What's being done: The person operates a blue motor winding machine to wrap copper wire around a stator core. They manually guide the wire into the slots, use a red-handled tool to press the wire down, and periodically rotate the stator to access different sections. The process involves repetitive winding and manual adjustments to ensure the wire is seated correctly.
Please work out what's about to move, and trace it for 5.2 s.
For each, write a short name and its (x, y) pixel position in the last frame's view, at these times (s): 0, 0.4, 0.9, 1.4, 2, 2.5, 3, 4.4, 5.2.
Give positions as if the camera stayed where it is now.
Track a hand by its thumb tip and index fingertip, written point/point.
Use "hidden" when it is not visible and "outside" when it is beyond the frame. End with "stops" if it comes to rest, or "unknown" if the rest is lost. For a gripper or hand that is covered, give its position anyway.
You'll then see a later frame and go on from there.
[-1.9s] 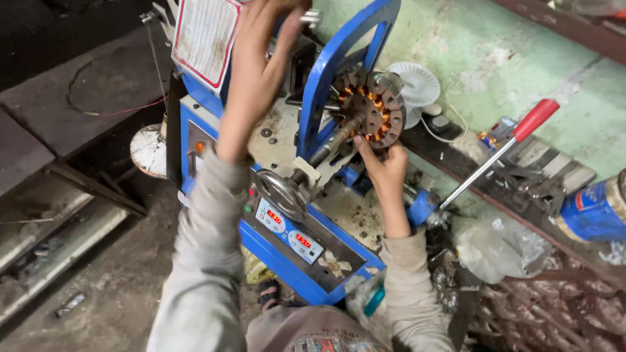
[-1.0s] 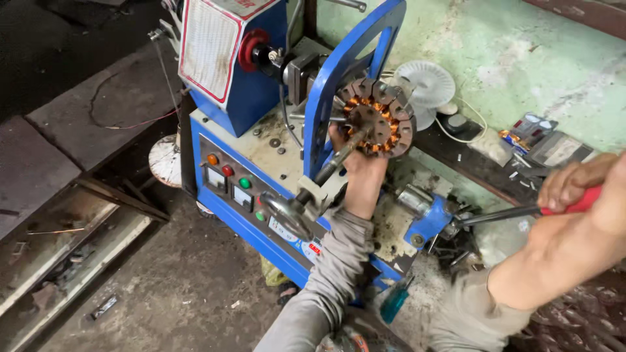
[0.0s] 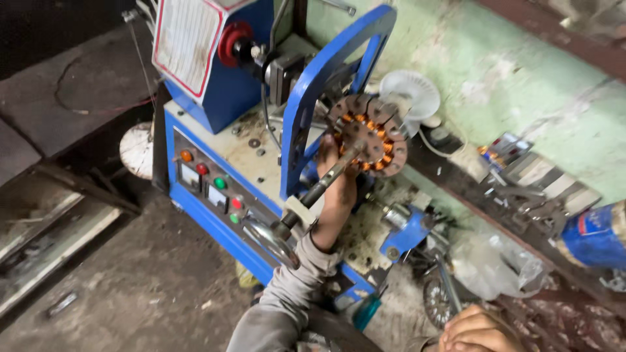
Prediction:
stator core with copper windings: (367, 136) (366, 137) (364, 138) (367, 136) (365, 141) (354, 143) (352, 152) (354, 142) (352, 141)
red-handled steel lever: (454, 298) (494, 282) (512, 231) (519, 215) (500, 185) stops
left hand: (325, 139)/(342, 134) (327, 138)/(340, 137) (327, 139)/(338, 138) (330, 139)/(338, 137) (347, 203)/(349, 178) (237, 263)/(236, 252) (245, 255)/(242, 236) (354, 239)/(361, 231) (356, 244)/(362, 236)
right hand: (446, 341)/(463, 340) (557, 281)/(517, 297) (589, 168)/(563, 198) (594, 149)/(568, 176) (428, 130)/(441, 103) (349, 148)/(341, 139) (350, 145)/(342, 139) (348, 130)/(340, 122) (350, 131)/(339, 119)

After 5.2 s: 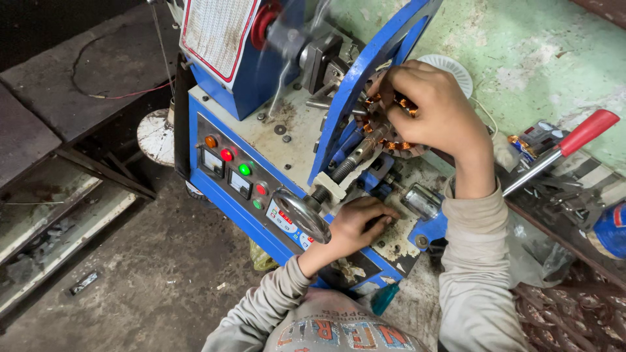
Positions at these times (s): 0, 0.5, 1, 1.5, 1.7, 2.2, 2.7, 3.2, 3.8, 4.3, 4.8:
right hand: (395, 105)/(385, 92) (394, 104)/(380, 90) (394, 104)/(379, 89) (409, 109)/(426, 89) (411, 127)/(432, 115) (403, 131)/(421, 114) (399, 136)/(422, 115) (401, 138)/(426, 123) (411, 138)/(426, 131) (404, 145)/(424, 132) (409, 144)/(425, 139)

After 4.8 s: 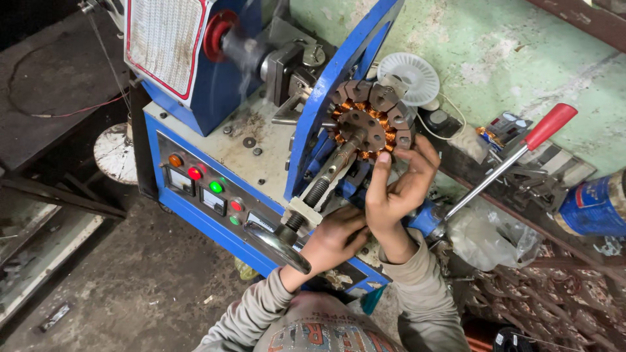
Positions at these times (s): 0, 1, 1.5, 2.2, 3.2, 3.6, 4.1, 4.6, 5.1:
right hand: (385, 156)/(400, 150) (369, 160)/(396, 139) (388, 163)/(418, 152) (379, 163)/(417, 145) (386, 163)/(416, 146) stops

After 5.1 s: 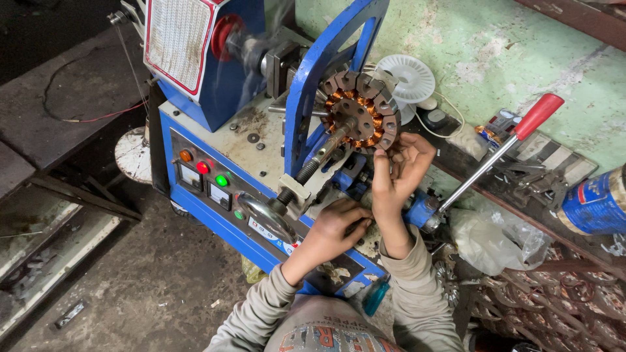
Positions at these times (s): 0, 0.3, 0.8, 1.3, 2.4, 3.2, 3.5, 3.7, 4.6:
stator core with copper windings: (358, 112) (359, 114) (358, 113) (359, 113) (359, 115) (359, 117) (359, 118) (359, 118) (364, 149)
red-handled steel lever: (500, 154) (500, 154) (500, 154) (500, 154) (500, 154) (500, 154) (500, 154) (500, 154) (475, 276)
left hand: (367, 226)/(367, 218) (366, 226)/(368, 218) (367, 225)/(367, 217) (367, 226)/(368, 219) (367, 223)/(367, 214) (359, 211)/(344, 173) (365, 200)/(319, 158) (373, 176)/(328, 135) (397, 172)/(360, 142)
right hand: (381, 151)/(407, 135) (381, 151)/(406, 138) (376, 147)/(406, 137) (373, 149)/(406, 138) (373, 151)/(404, 143) (374, 151)/(403, 145) (384, 152)/(418, 146) (503, 146)/(534, 144) (595, 196)/(563, 207)

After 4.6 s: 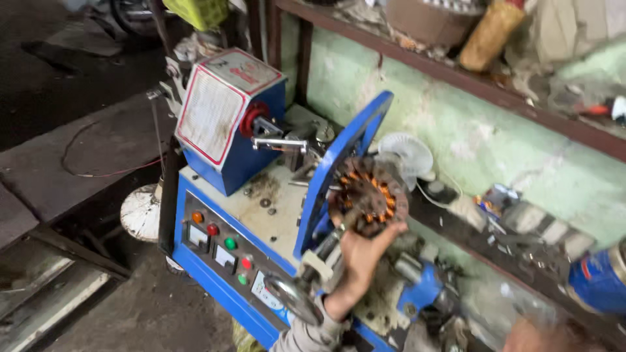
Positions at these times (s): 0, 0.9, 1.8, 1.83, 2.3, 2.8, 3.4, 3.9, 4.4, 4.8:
stator core with copper windings: (369, 198) (390, 188) (389, 182) (390, 181) (393, 192) (393, 188) (401, 195) (397, 198) (391, 188) (393, 211)
red-handled steel lever: (484, 330) (424, 335) (420, 344) stops
bent metal winding arm: (280, 145) (310, 122) (263, 188) stops
left hand: (401, 220)/(364, 190) (324, 129)/(299, 120) (297, 194)/(290, 183) (299, 194)/(290, 183) (339, 203)/(345, 196) (339, 186)/(354, 151) (372, 205)/(366, 175) (376, 212)/(355, 201) (380, 218)/(350, 206) (385, 216)/(348, 206)
right hand: (590, 256)/(562, 264) (394, 336)/(396, 335) (436, 165)/(420, 160) (436, 164)/(420, 160) (421, 177)/(415, 174) (419, 178)/(413, 172) (551, 205)/(523, 147) (548, 225)/(538, 161) (527, 226)/(498, 178) (561, 198)/(526, 132)

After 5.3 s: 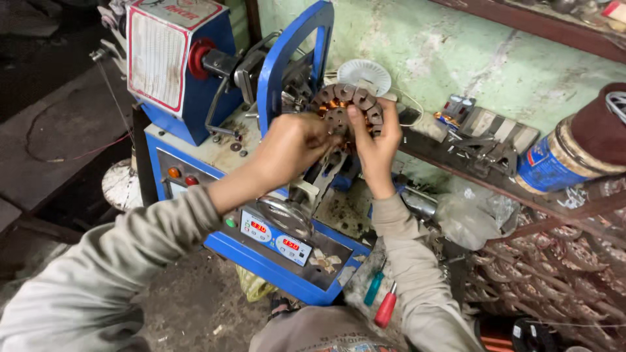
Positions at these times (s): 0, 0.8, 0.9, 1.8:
left hand: (339, 143)/(322, 132) (260, 220)/(256, 203) (286, 234)/(286, 236) (245, 208)/(252, 197)
right hand: (352, 107)/(364, 97) (349, 110)/(364, 100) (349, 108)/(364, 100) (367, 105)/(378, 93)

